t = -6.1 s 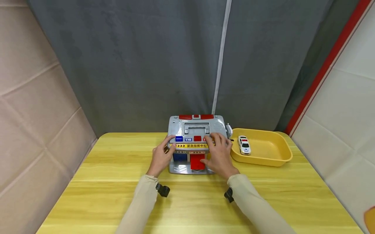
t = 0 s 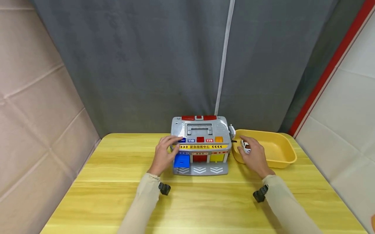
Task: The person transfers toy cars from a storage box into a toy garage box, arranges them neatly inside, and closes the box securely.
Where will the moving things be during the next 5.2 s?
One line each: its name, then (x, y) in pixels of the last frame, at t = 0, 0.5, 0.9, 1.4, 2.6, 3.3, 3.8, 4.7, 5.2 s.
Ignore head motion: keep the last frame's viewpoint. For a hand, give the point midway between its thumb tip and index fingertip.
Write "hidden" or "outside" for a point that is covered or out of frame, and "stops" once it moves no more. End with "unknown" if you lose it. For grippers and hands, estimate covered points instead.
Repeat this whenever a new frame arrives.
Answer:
white toy police car: (246, 146) (246, 143) (246, 142) (246, 142) (250, 139) (249, 145) (249, 151) (221, 169) (204, 170)
right hand: (240, 142) (245, 143) (248, 143) (249, 146) (252, 140) (249, 144) (256, 151) (224, 176) (204, 179)

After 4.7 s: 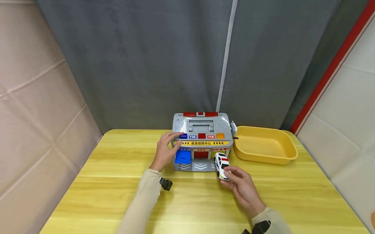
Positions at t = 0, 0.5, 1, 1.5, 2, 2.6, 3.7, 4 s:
white toy police car: (222, 166) (205, 167) (189, 169) (184, 167) (184, 167) hidden hidden hidden
left hand: (182, 138) (182, 138) (182, 137) (182, 137) (182, 137) (182, 137) (185, 144) (183, 146)
right hand: (225, 173) (205, 175) (189, 174) (183, 169) (185, 169) (184, 167) (203, 159) (215, 145)

